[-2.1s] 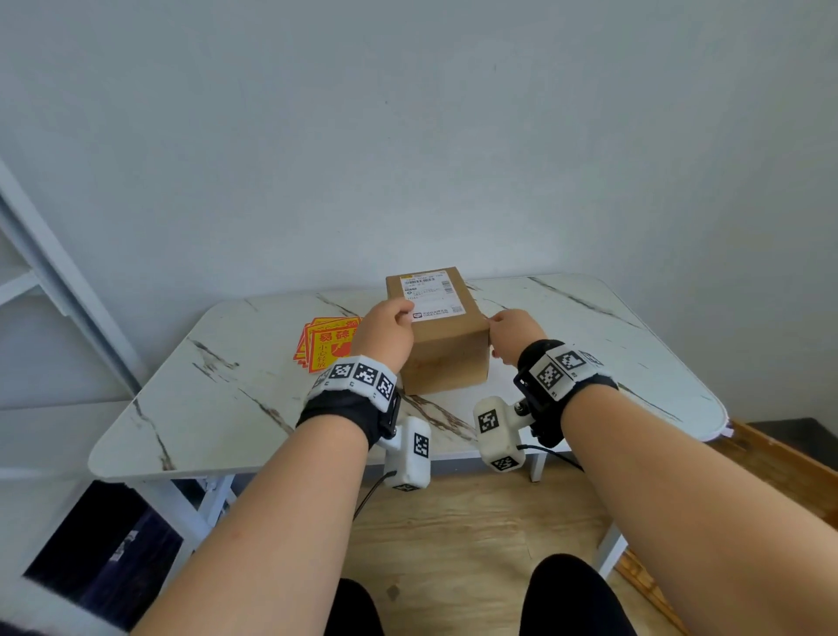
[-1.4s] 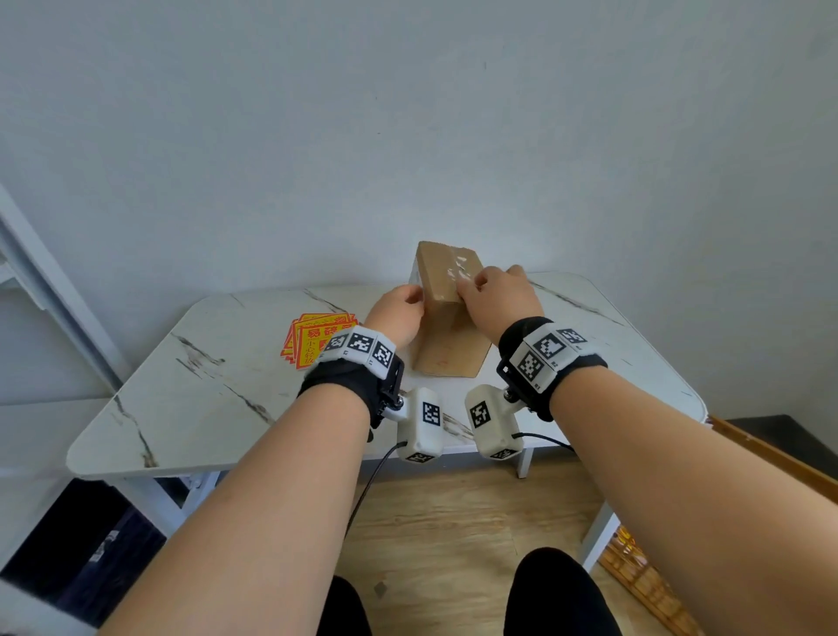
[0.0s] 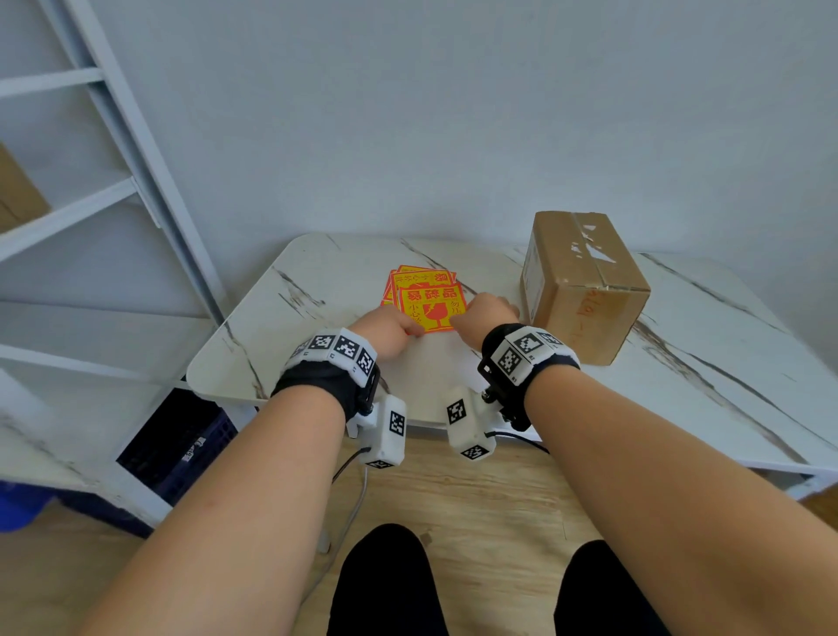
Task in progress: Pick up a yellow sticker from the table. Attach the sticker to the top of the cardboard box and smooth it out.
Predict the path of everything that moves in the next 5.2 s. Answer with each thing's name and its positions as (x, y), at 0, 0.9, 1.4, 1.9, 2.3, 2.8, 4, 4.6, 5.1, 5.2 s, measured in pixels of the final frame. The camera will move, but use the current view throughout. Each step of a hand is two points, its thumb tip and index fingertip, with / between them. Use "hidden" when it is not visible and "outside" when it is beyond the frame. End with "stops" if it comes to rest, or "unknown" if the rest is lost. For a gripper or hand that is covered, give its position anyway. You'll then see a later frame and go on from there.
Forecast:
yellow and red fragile sticker: (431, 306) (441, 330) (454, 344) (441, 330) (458, 281) (472, 254) (606, 227) (594, 242) stops
white sticker backing paper: hidden hidden (444, 311) (440, 318) (409, 339) (423, 333) stops
left hand: (403, 336)/(421, 336) (418, 333)/(404, 326) (431, 271)/(426, 295) (405, 305)/(409, 302) (360, 322)/(360, 325) (442, 304)/(439, 282) (560, 228)/(551, 227) (562, 238)/(530, 226) (571, 236)/(533, 230) (571, 237)/(534, 229)
right hand: (459, 325)/(463, 329) (484, 319)/(471, 314) (488, 308)/(466, 306) (500, 313)/(480, 306) (501, 272)/(493, 274) (514, 256)/(507, 244) (647, 237)/(657, 224) (639, 250)/(646, 229) stops

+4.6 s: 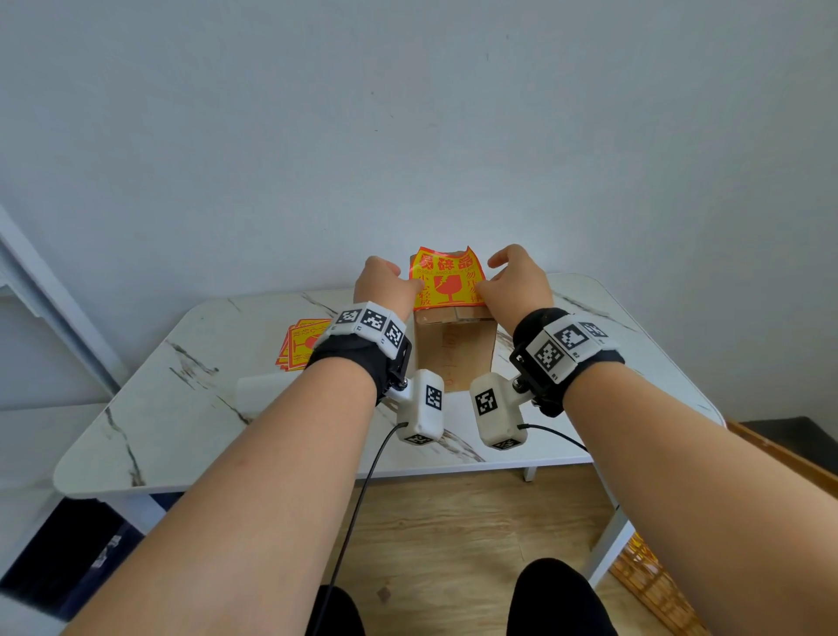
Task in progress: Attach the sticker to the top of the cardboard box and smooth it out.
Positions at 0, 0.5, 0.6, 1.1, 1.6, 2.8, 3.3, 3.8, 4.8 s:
yellow and red fragile sticker: (446, 279) (448, 279) (448, 281) (446, 284) (448, 285) (445, 290) (445, 289) (442, 291) (443, 299)
left hand: (421, 279)/(396, 271) (428, 277)/(400, 273) (428, 277)/(401, 273) (419, 281)/(395, 270) (417, 278)/(436, 278) (416, 297)/(434, 288) (444, 295)/(430, 288) (435, 297)/(432, 331) (448, 301)/(398, 301)
right hand: (485, 281)/(490, 262) (486, 279)/(492, 261) (486, 280)/(492, 262) (481, 283)/(485, 267) (477, 287)/(485, 275) (479, 298)/(473, 314) (494, 288)/(477, 316) (473, 294)/(473, 314) (460, 290)/(468, 311)

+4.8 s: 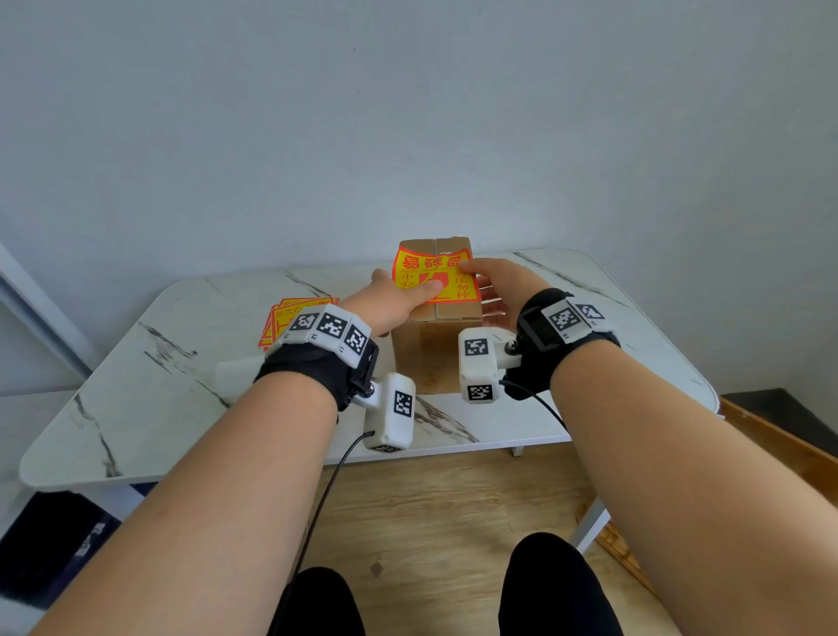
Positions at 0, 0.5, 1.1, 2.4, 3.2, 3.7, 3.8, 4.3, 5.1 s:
left hand: (439, 277)/(386, 278) (412, 268)/(389, 273) (422, 282)/(417, 254) (426, 276)/(405, 248) (411, 275)/(399, 316) (406, 270)/(405, 272) (406, 272)/(405, 282) (404, 271)/(407, 290) (394, 268)/(409, 312)
right hand: (452, 265)/(459, 288) (459, 254)/(472, 240) (459, 263)/(448, 260) (460, 264)/(452, 243) (464, 258)/(467, 246) (479, 265)/(471, 251) (480, 273)/(477, 260) (478, 291)/(463, 301) (475, 276)/(467, 281)

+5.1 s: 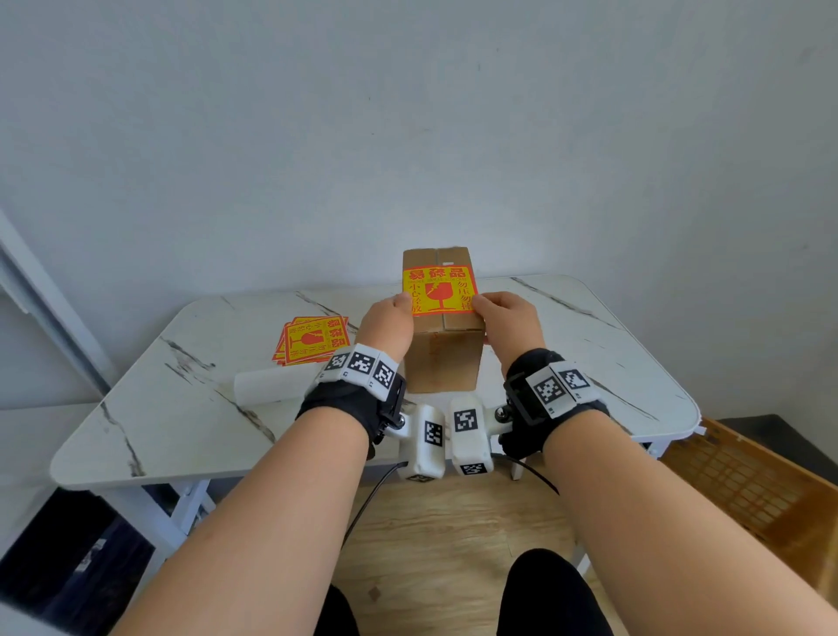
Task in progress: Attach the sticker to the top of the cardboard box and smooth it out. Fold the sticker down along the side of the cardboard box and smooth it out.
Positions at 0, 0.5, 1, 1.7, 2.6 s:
brown cardboard box: (441, 319) (442, 297) (443, 297) (436, 292) (416, 265)
yellow and red fragile sticker: (439, 290) (463, 322) (465, 323) (469, 312) (442, 282)
left hand: (402, 288)/(415, 327) (392, 311)/(391, 282) (395, 278)/(424, 236) (391, 285)/(412, 232) (377, 261)/(385, 214)
right hand: (475, 296)/(468, 300) (476, 308)/(488, 297) (491, 305)/(484, 277) (453, 305)/(471, 280) (448, 295)/(440, 261)

